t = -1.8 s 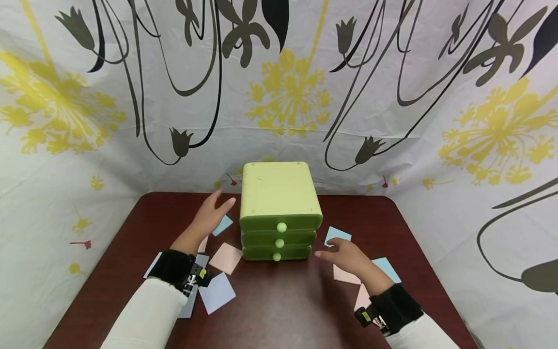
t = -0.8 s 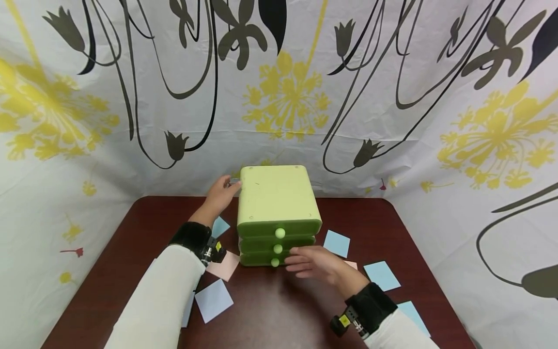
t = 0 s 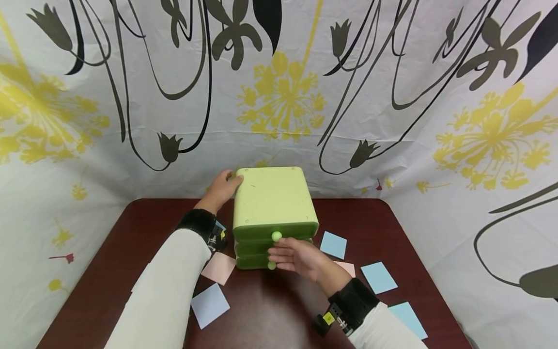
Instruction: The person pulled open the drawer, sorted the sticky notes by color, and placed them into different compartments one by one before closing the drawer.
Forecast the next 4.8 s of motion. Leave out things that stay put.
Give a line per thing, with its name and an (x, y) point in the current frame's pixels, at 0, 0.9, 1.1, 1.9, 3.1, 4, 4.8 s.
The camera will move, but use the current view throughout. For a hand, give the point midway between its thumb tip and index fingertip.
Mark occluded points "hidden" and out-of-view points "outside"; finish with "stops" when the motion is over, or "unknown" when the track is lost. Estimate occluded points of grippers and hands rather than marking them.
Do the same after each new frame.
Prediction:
green drawer with round knob: (276, 232) (275, 231) (276, 232) (278, 241) (279, 254) stops
left hand: (238, 172) (242, 171) (242, 171) (242, 171) (241, 172) (241, 171) (212, 189)
right hand: (279, 244) (275, 237) (276, 239) (278, 251) (283, 275) (284, 284) (287, 300)

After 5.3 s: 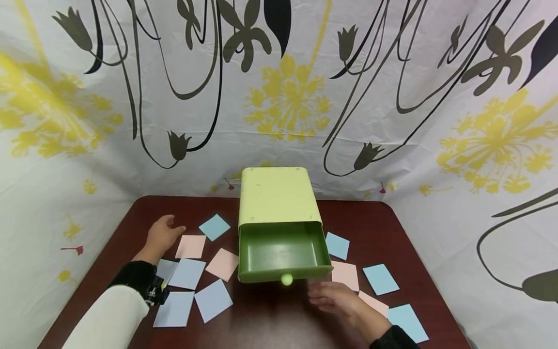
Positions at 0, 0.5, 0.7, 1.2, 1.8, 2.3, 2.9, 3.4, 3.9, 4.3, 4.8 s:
lavender-blue sticky note: (167, 269) (167, 269) (167, 269) (159, 278) (160, 277) (160, 273) (159, 272) (160, 270) (159, 259) (190, 235) (243, 228)
left hand: (179, 224) (163, 252) (157, 259) (154, 271) (158, 276) (157, 277) (157, 275) (155, 269) (153, 255) (186, 229) (235, 222)
right hand: (316, 293) (322, 286) (320, 289) (302, 299) (279, 307) (263, 308) (254, 308) (260, 307) (275, 303) (293, 298) (318, 294)

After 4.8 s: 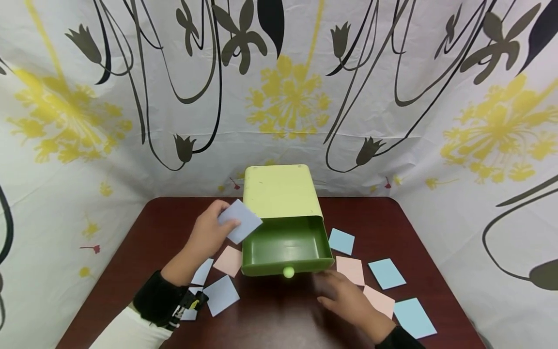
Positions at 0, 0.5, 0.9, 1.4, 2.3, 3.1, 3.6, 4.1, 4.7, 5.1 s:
lavender-blue sticky note: (240, 221) (267, 236) (275, 246) (278, 249) stops
left hand: (236, 218) (268, 229) (279, 243) (284, 248) (284, 246) (252, 226) (207, 235) (187, 259) (193, 268) (193, 272)
right hand: (320, 287) (339, 286) (341, 286) (341, 286) (339, 286) (318, 289) (303, 292) (284, 297) (264, 302) (256, 302)

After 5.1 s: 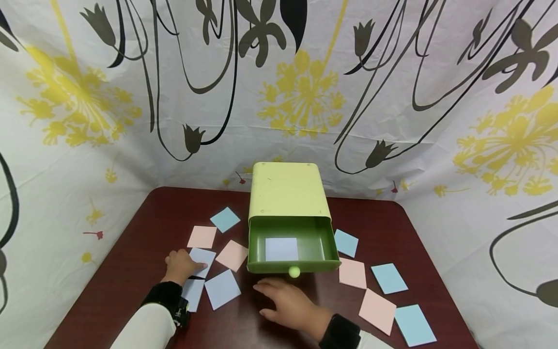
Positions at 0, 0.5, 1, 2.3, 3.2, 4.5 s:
lavender-blue sticky note: (201, 263) (201, 262) (201, 262) (235, 225) (297, 243) (312, 249)
left hand: (197, 265) (196, 263) (194, 261) (228, 218) (297, 234) (315, 243)
right hand: (261, 301) (256, 302) (269, 297) (322, 284) (340, 288) (342, 290)

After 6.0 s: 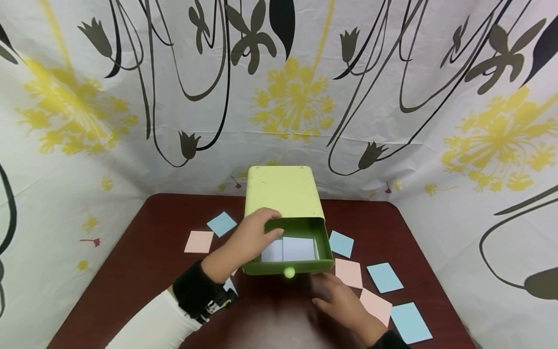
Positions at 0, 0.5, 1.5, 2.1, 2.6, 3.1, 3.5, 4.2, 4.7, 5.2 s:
lavender-blue sticky note: (186, 294) (186, 294) (186, 294) (182, 300) (183, 298) (184, 299) (186, 298) (192, 264) (230, 230) (275, 235)
left hand: (285, 225) (220, 226) (182, 269) (179, 295) (182, 296) (181, 295) (182, 291) (188, 255) (228, 222) (276, 231)
right hand: (316, 289) (298, 289) (264, 291) (259, 295) (259, 295) (261, 296) (268, 296) (303, 294) (322, 292) (335, 294)

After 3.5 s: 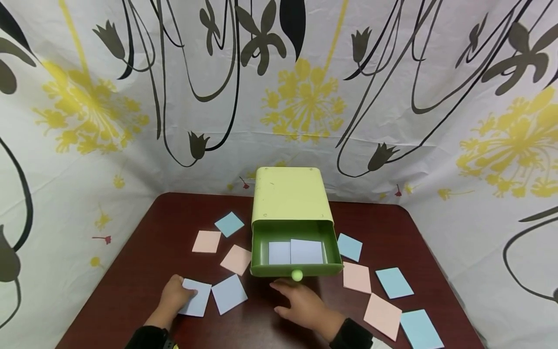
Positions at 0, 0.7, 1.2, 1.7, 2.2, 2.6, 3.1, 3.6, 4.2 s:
lavender-blue sticky note: (194, 298) (200, 264) (239, 232) (283, 237) (295, 246) (297, 248) (297, 248) (295, 249) (289, 250)
left hand: (191, 290) (197, 256) (237, 223) (284, 233) (300, 242) (304, 247) (304, 240) (303, 239) (258, 231)
right hand: (276, 298) (311, 297) (330, 295) (344, 297) (346, 299) (346, 299) (346, 299) (344, 300) (335, 298)

